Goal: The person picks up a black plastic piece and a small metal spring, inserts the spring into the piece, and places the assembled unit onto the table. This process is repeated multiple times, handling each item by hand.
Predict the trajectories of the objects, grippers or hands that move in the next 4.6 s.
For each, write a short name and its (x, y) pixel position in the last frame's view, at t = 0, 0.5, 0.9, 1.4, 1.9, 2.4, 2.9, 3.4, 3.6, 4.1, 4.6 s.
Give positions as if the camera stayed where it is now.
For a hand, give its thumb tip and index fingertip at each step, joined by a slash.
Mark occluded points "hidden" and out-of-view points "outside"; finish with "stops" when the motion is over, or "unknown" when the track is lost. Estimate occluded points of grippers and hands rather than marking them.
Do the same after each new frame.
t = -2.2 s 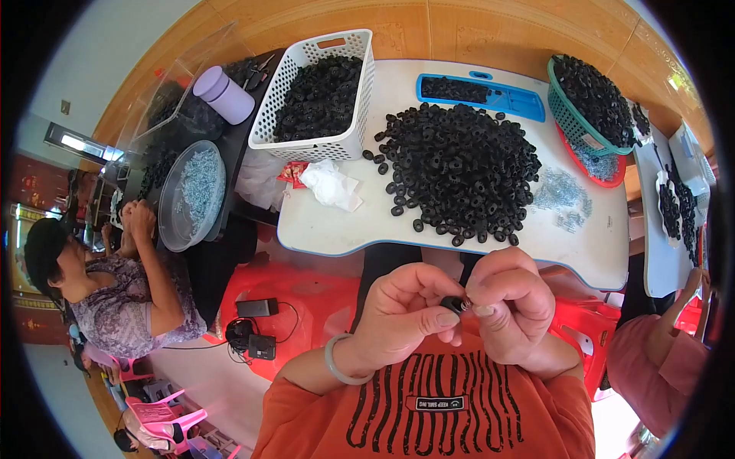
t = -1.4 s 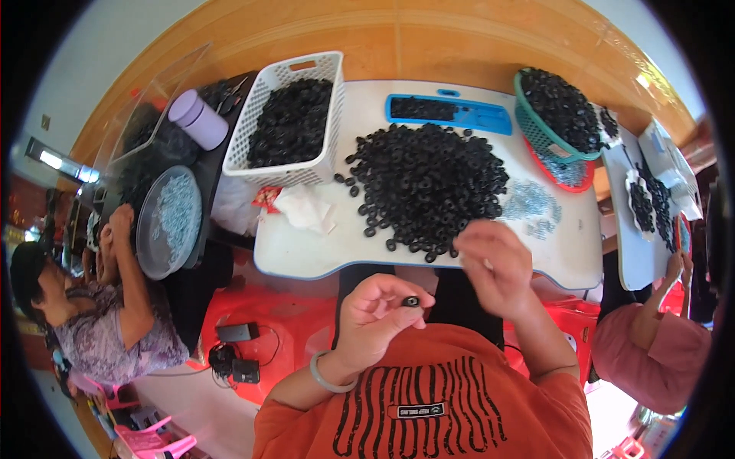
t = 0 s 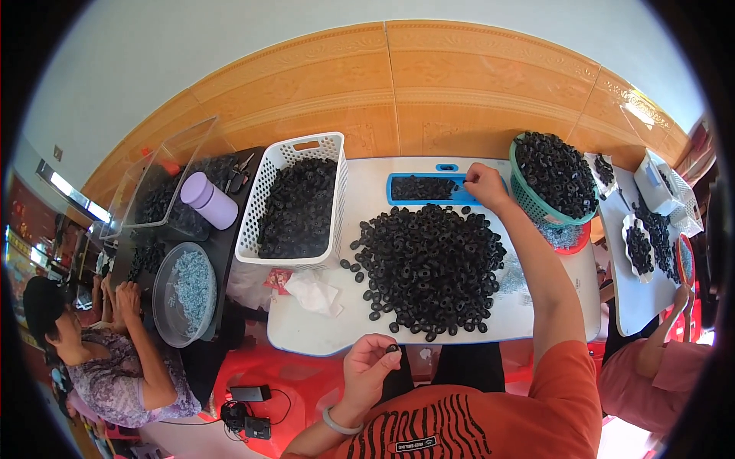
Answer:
black oval plastic shell: (393, 349) (369, 403) (354, 445) outside outside (353, 453) (356, 444) (362, 452) (367, 455) (345, 427) (321, 390)
small black plastic plunger: (467, 180) (382, 391) (353, 448) outside outside (356, 452) (358, 443) (366, 452) hidden hidden hidden
small metal spring: hidden (371, 403) (362, 439) outside hidden hidden hidden hidden hidden hidden hidden
left hand: (392, 365)/(387, 359) (369, 417)/(367, 405) (355, 453)/(354, 447) outside outside outside/(352, 456) (360, 450)/(353, 446) (369, 458)/(363, 453) outside/(364, 456) (373, 458)/(365, 455) (324, 397)/(316, 395)
right hand: (467, 191)/(467, 190) (386, 400)/(380, 392) (357, 455)/(350, 451) outside outside (362, 457)/(354, 456) (360, 448)/(356, 447) (364, 457)/(367, 448) outside/(371, 458) outside/(366, 458) outside

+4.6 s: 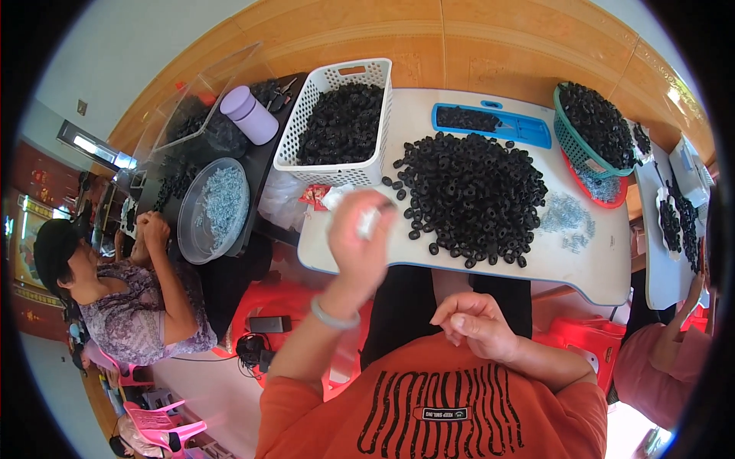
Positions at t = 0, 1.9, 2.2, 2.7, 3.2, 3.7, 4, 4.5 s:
black oval plastic shell: hidden (546, 260) (555, 279) (546, 286) (555, 297) (517, 323) (495, 332) (477, 315)
small metal spring: hidden hidden hidden hidden (586, 278) (534, 312) (507, 331) hidden
left hand: (387, 221)/(378, 215) (544, 272)/(547, 264) (551, 293)/(555, 283) (543, 298)/(548, 288) (550, 312)/(556, 298) (514, 335)/(521, 318) (494, 354)/(494, 335) (476, 330)/(476, 317)
right hand: (454, 328)/(435, 336) (618, 270)/(621, 263) (614, 269)/(615, 267) (607, 270)/(607, 266) (584, 287)/(585, 282) (538, 321)/(533, 313) (513, 338)/(510, 330) (482, 328)/(478, 315)

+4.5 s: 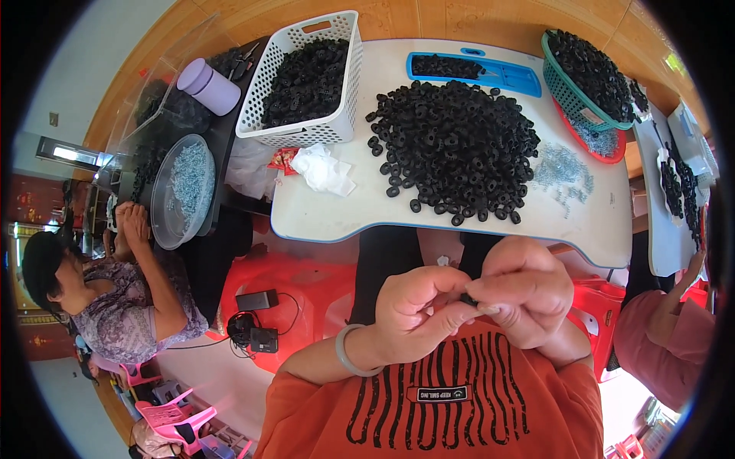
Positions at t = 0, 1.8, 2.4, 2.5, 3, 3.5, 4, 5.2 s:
black oval plastic shell: (469, 299) (354, 43) (404, 155) (403, 163) (355, 320) (362, 320) (366, 307) (360, 320)
small black plastic plunger: hidden hidden (425, 90) (419, 114) (361, 312) (362, 321) (373, 304) (364, 318)
small metal spring: hidden hidden (409, 152) (407, 161) (362, 320) (367, 319) hidden hidden
left hand: (467, 326)/(467, 303) (356, 55)/(356, 46) (399, 182)/(401, 155) (401, 195)/(403, 167) (361, 345)/(353, 324) (365, 345)/(358, 322) (373, 324)/(362, 312) (364, 338)/(357, 328)
right hand: (476, 325)/(469, 302) outside (431, 97)/(409, 95) (428, 127)/(409, 121) (372, 332)/(345, 323) (363, 343)/(359, 326) (382, 318)/(370, 306) (373, 329)/(363, 325)

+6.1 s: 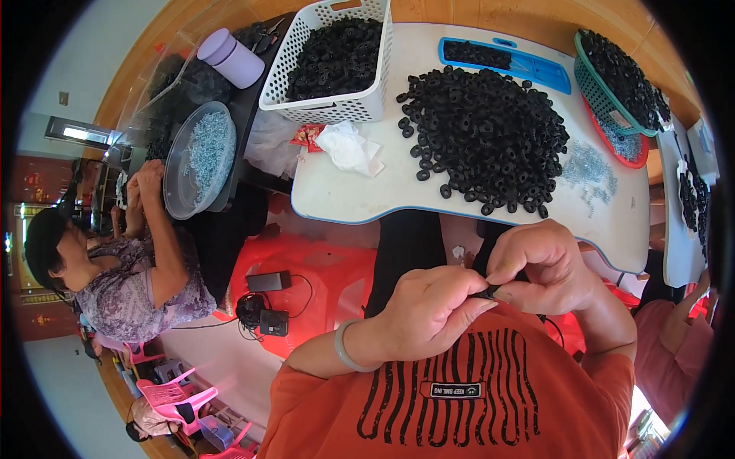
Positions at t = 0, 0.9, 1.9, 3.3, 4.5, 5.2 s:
black oval plastic shell: (482, 294) (523, 246) (510, 263) hidden (669, 324) hidden
small black plastic plunger: (491, 290) (528, 243) hidden hidden hidden hidden
left hand: (490, 315)/(478, 302) (528, 267)/(518, 256) (513, 283)/(506, 272) (608, 347)/(606, 339) (656, 351)/(670, 330) (501, 88)/(503, 74)
right hand: (498, 298)/(500, 292) (533, 255)/(538, 250) (528, 272)/(531, 270) (605, 351)/(597, 347) (662, 399)/(649, 404) (577, 375)/(581, 375)

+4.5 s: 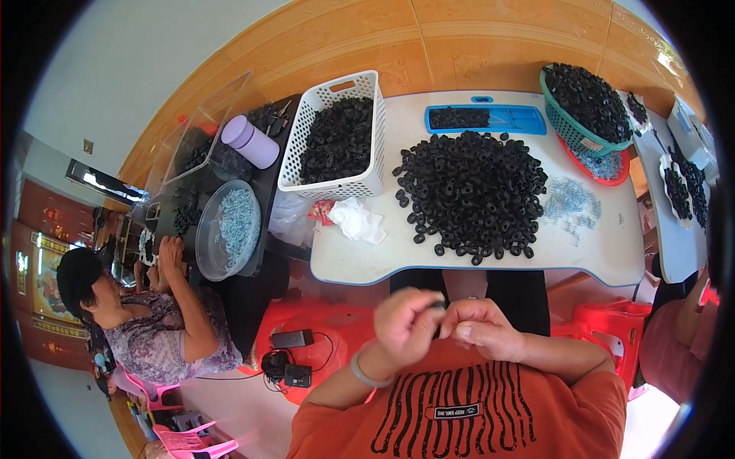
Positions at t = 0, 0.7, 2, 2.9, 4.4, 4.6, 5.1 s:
black oval plastic shell: hidden (399, 194) (560, 247) (569, 283) (505, 305) (485, 307) (429, 314)
small metal spring: hidden hidden hidden (619, 234) (510, 301) (488, 304) (432, 314)
left hand: (435, 318)/(434, 307) (392, 209)/(394, 199) (560, 261)/(560, 250) (570, 297)/(571, 289) (504, 322)/(504, 306) (486, 323)/(484, 309) (428, 330)/(429, 318)
right hand: (456, 345)/(456, 349) (445, 346)/(450, 347) (623, 238)/(626, 232) (619, 247)/(620, 244) (514, 309)/(514, 301) (490, 311)/(488, 305) (441, 282)/(438, 276)

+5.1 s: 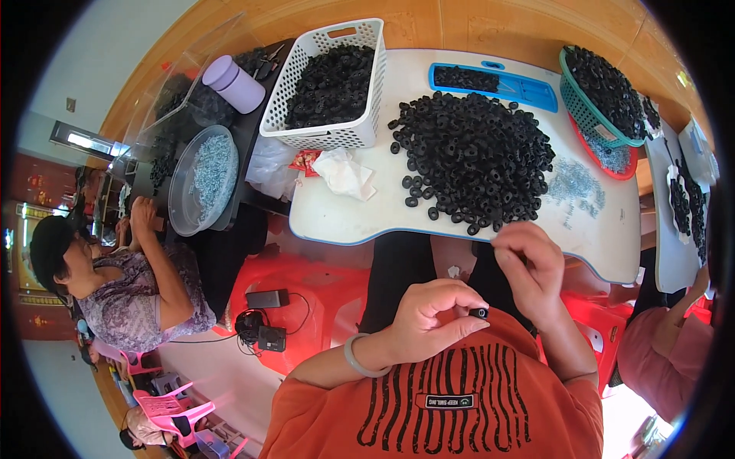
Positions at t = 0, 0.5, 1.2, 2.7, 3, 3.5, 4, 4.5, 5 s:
black oval plastic shell: (478, 312) (379, 301) (251, 173) (188, 174) (334, 241) (410, 319) (400, 297) (416, 292) hidden
small black plastic plunger: hidden hidden hidden outside (365, 183) (415, 319) (408, 291) (424, 289) hidden
small metal spring: (481, 312) (382, 301) hidden hidden (337, 238) hidden hidden hidden hidden
left hand: (474, 336)/(479, 318) (377, 333)/(378, 317) (244, 200)/(250, 189) (185, 215)/(188, 190) (334, 273)/(329, 246) (410, 340)/(402, 326) (406, 315)/(399, 300) (419, 308)/(413, 294) (512, 330)/(506, 324)
right hand: (499, 264)/(498, 255) (365, 126)/(365, 127) (318, 23)/(319, 25) (276, 4)/(269, 7) (371, 218)/(348, 187) (418, 337)/(407, 323) (409, 301)/(407, 292) (431, 299)/(432, 297) (563, 325)/(569, 325)

